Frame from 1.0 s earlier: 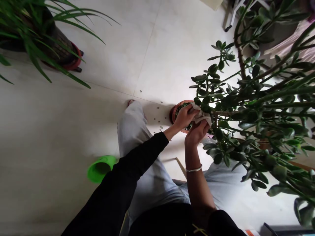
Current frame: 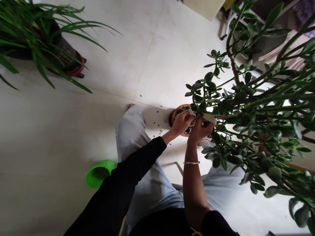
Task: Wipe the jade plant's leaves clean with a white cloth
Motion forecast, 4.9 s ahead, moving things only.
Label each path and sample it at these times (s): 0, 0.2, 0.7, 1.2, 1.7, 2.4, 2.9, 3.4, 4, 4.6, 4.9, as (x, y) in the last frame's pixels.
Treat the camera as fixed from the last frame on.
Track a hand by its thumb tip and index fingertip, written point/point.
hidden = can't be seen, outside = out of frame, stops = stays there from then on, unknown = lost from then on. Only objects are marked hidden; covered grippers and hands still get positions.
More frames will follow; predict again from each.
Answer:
white cloth: (205, 117) (204, 118) (195, 126) (196, 123) (200, 120) (202, 118) (201, 120) (199, 118) (198, 118) (189, 115) (193, 111)
left hand: (195, 115)/(196, 115) (196, 116)/(196, 114) (190, 117)/(190, 117) (191, 117)/(190, 117) (191, 118)/(192, 118) (192, 119)/(194, 117) (191, 118)/(191, 117) (192, 119)/(192, 119) (193, 119)/(193, 115) (184, 107)/(185, 112) (195, 111)/(193, 109)
right hand: (203, 114)/(205, 115) (204, 117)/(205, 117) (195, 131)/(200, 126) unknown

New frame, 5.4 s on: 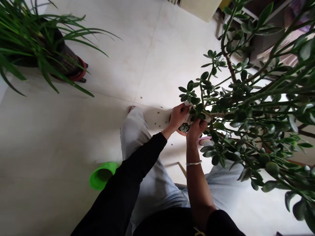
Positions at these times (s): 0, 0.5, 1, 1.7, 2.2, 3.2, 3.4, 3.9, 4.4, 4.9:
white cloth: (192, 111) (191, 113) (189, 114) (188, 120) (189, 122) (189, 119) (188, 121) (189, 115) stops
left hand: (191, 105)/(189, 110) (191, 109)/(189, 107) (182, 102)/(183, 107) (193, 103)/(190, 105) (192, 104)/(189, 105) (190, 105)/(189, 105) (190, 104)/(188, 106) (191, 103)/(189, 104) (191, 103)/(188, 105) (188, 104)/(186, 105)
right hand: (199, 115)/(197, 113) (198, 113)/(199, 112) (199, 115)/(201, 113) (195, 121)/(196, 117) (195, 126)/(195, 120) (190, 121)/(191, 121) (192, 123)/(191, 122) (198, 115)/(198, 114) (201, 114)/(197, 114) (198, 117)/(197, 114)

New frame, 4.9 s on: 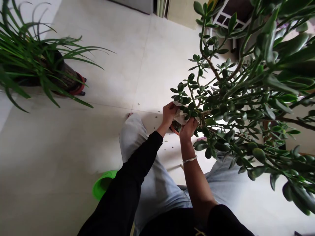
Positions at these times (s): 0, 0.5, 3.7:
white cloth: (181, 116) (180, 119) (238, 122)
left hand: (180, 105)/(179, 106) (171, 109)/(171, 112) unknown
right hand: (191, 116)/(190, 113) (188, 123)/(187, 119) (256, 116)/(238, 114)

